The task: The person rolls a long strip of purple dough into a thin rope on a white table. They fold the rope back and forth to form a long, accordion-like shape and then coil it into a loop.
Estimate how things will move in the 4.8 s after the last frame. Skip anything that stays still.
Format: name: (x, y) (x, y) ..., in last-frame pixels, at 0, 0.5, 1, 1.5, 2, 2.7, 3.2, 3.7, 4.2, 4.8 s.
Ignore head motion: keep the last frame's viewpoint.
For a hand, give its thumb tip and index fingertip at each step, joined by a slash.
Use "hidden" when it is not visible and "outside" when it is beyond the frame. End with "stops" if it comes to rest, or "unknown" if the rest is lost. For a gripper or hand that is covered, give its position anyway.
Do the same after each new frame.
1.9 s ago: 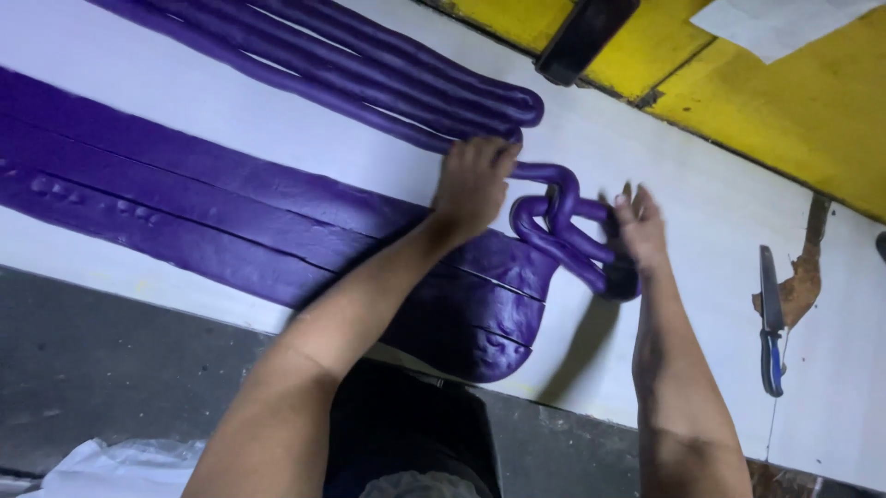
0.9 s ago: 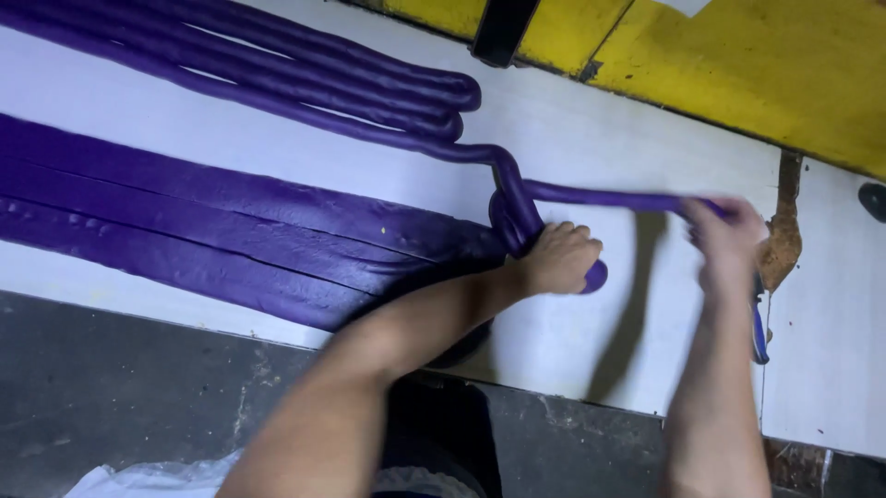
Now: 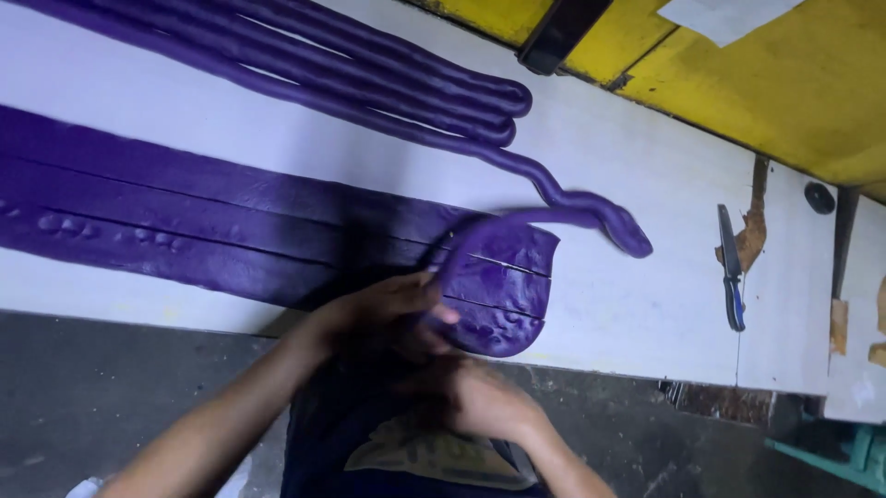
long purple dough rope: (533, 170) (530, 166) (574, 171) (348, 237) (82, 71) (196, 109) (230, 104) (248, 107) (131, 73) (73, 50)
left hand: (436, 290)/(460, 289) (451, 328)/(455, 313) (524, 321)/(522, 318) outside outside (293, 143)/(292, 115) (354, 148)/(353, 111) (375, 140)/(378, 118) (263, 125)/(257, 96) (223, 104)/(216, 54)
right hand: (413, 419)/(391, 397) (601, 262)/(627, 244) (696, 171)/(673, 180) (463, 96)/(471, 93) (263, 234)/(285, 218) (451, 153)/(471, 158) (538, 155)/(551, 162) (520, 152)/(528, 162) (343, 143)/(349, 113) (247, 111)/(263, 78)

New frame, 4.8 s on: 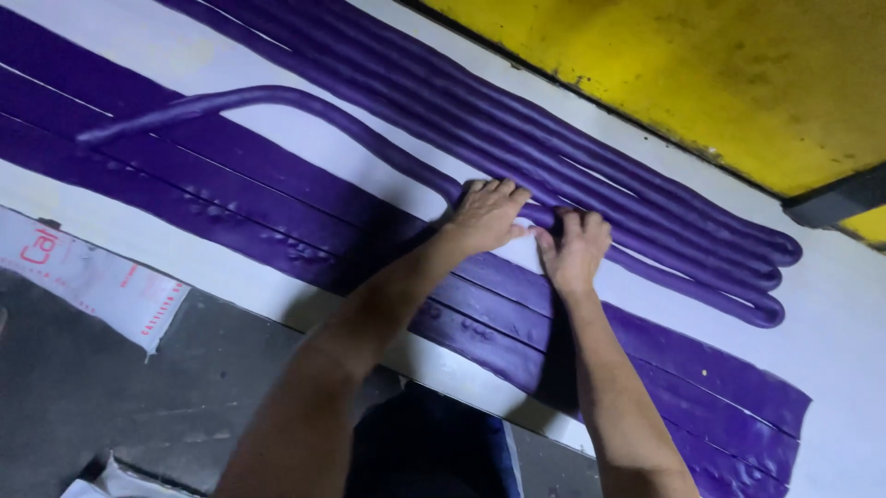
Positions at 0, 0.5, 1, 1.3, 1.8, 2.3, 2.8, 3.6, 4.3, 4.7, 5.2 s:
long purple dough rope: (429, 176) (448, 173) (407, 157) (347, 133) (261, 101) (149, 44) (244, 90) (305, 110) (321, 117) (384, 120) (405, 139)
left hand: (526, 230)/(530, 191) (393, 154)/(389, 126) (141, 147)/(95, 92) (123, 132)/(117, 103) outside outside outside (202, 40)/(203, 26) (263, 77)/(261, 56) (334, 108)/(333, 84) (363, 133)/(373, 112)
right hand: (535, 235)/(560, 213) (493, 213)/(500, 191) (475, 204)/(499, 182) (307, 112)/(327, 88) (156, 63)/(169, 33) (27, 4)/outside (136, 26)/(146, 2) (245, 94)/(277, 80) (311, 134)/(346, 108) (389, 139)/(415, 128) (435, 173)/(456, 155)

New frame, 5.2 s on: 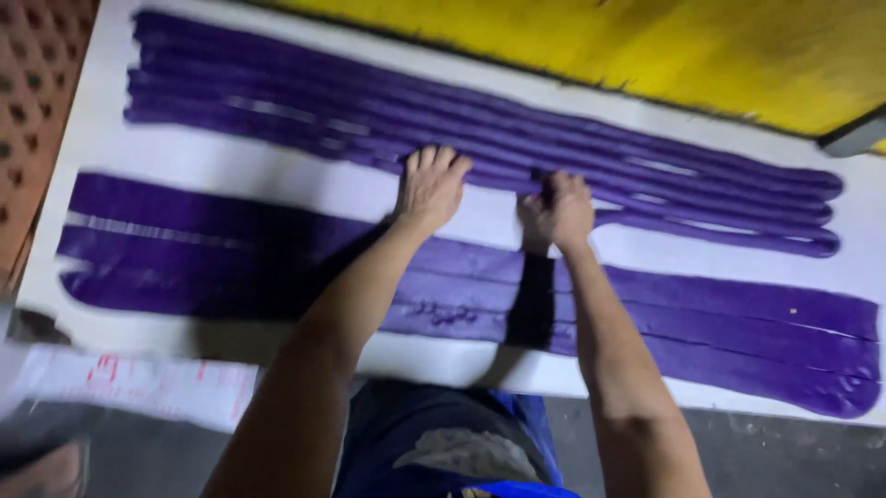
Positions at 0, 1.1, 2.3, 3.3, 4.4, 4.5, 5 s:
long purple dough rope: (498, 181) (620, 209) (640, 219) (693, 229) (745, 235) stops
flat purple dough strip: (478, 263) (478, 263) (478, 263) (478, 263) (642, 274) (627, 273) (656, 279)
left hand: (458, 186)/(468, 167) (582, 213)/(592, 190) (690, 232)/(687, 218) (817, 252)/(846, 227) outside outside outside
right hand: (531, 203)/(546, 183) (702, 240)/(703, 216) (788, 275)/(793, 251) (857, 231)/(872, 218) (866, 291)/(861, 303) (859, 294)/(850, 298) outside

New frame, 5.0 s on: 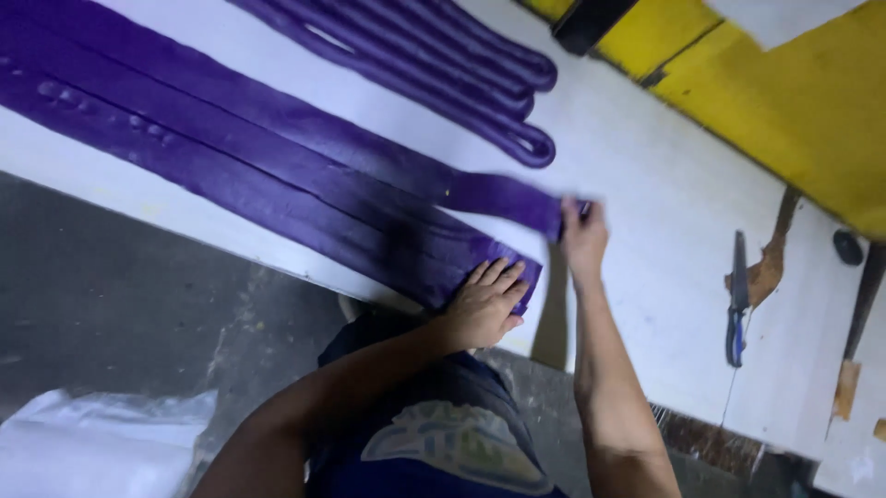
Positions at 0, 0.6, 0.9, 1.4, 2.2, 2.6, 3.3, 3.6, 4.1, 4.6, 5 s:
flat purple dough strip: (305, 125) (318, 135) (317, 138) (312, 129) (314, 130) (328, 139) (306, 105) (295, 124) (251, 113) (290, 114) (297, 118)
left hand: (522, 322)/(525, 285) (556, 213)/(549, 213) (551, 217)/(564, 197) (561, 229)/(549, 224) (543, 248)/(546, 215) (561, 223)/(561, 194) (543, 221)/(551, 197) (539, 228)/(545, 197) (496, 225)/(498, 195) (481, 224)/(476, 189) (484, 212)/(474, 184)
right hand: (568, 199)/(579, 203) (543, 218)/(549, 209) (558, 218)/(566, 204) (555, 234)/(560, 216) (540, 255)/(554, 224) (569, 244)/(584, 212) (565, 211)/(568, 193) (551, 194)/(556, 185) (515, 206)/(517, 192) (508, 228)/(520, 207) (576, 198)/(580, 186)

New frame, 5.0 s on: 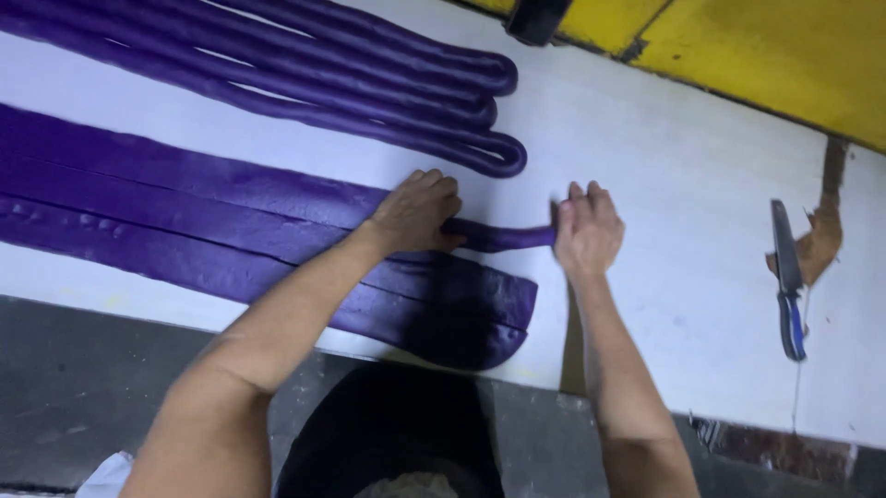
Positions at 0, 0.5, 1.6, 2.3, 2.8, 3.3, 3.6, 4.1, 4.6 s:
flat purple dough strip: (249, 181) (218, 171) (214, 175) (200, 167) (182, 172) (169, 159) (137, 156) (86, 147) (94, 154)
left hand: (464, 238)/(448, 210) (471, 235)/(466, 194) (419, 230)/(407, 209) (387, 230)/(380, 192) (391, 187)/(369, 162) (366, 206)/(361, 183) (329, 212)/(323, 173) (286, 216)/(284, 195) (306, 164)/(293, 131)
right hand: (566, 203)/(571, 187) (551, 216)/(557, 213) (457, 214)/(460, 216) (411, 234)/(419, 198) (389, 176)/(396, 157) (397, 171)/(417, 188) (365, 179)/(376, 172) (313, 220)/(326, 191) (285, 148)/(297, 137)

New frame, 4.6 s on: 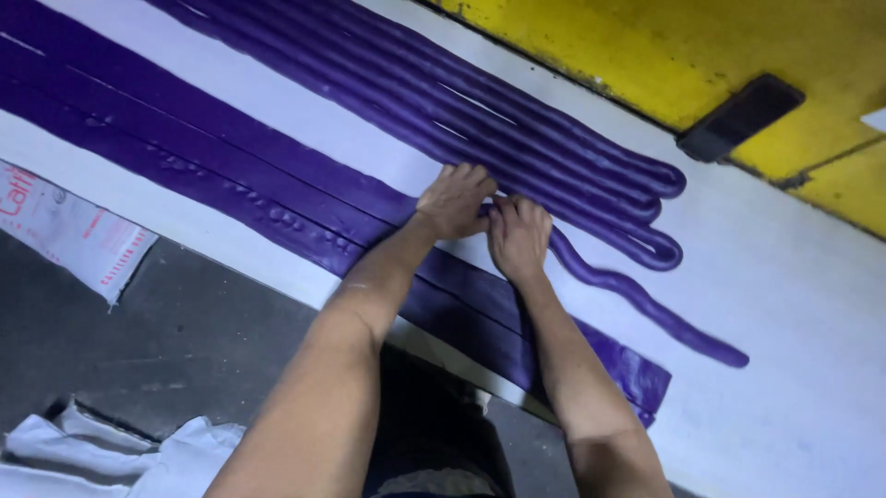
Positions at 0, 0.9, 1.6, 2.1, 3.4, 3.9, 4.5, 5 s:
flat purple dough strip: (346, 187) (322, 156) (308, 166) (301, 154) (267, 142) (241, 128) (207, 112) (222, 118)
left hand: (492, 222)/(489, 194) (442, 216)/(436, 204) (443, 193)/(428, 169) (413, 195)/(412, 180) (367, 163)/(371, 133) (310, 175)/(315, 152) (282, 150)/(278, 135) (314, 128)/(308, 98)
right hand: (491, 211)/(495, 202) (477, 205)/(490, 209) (477, 213)/(491, 191) (436, 194)/(448, 179) (364, 160)/(375, 134) (347, 156)/(356, 149) (316, 156)/(329, 146) (312, 120)/(318, 106)

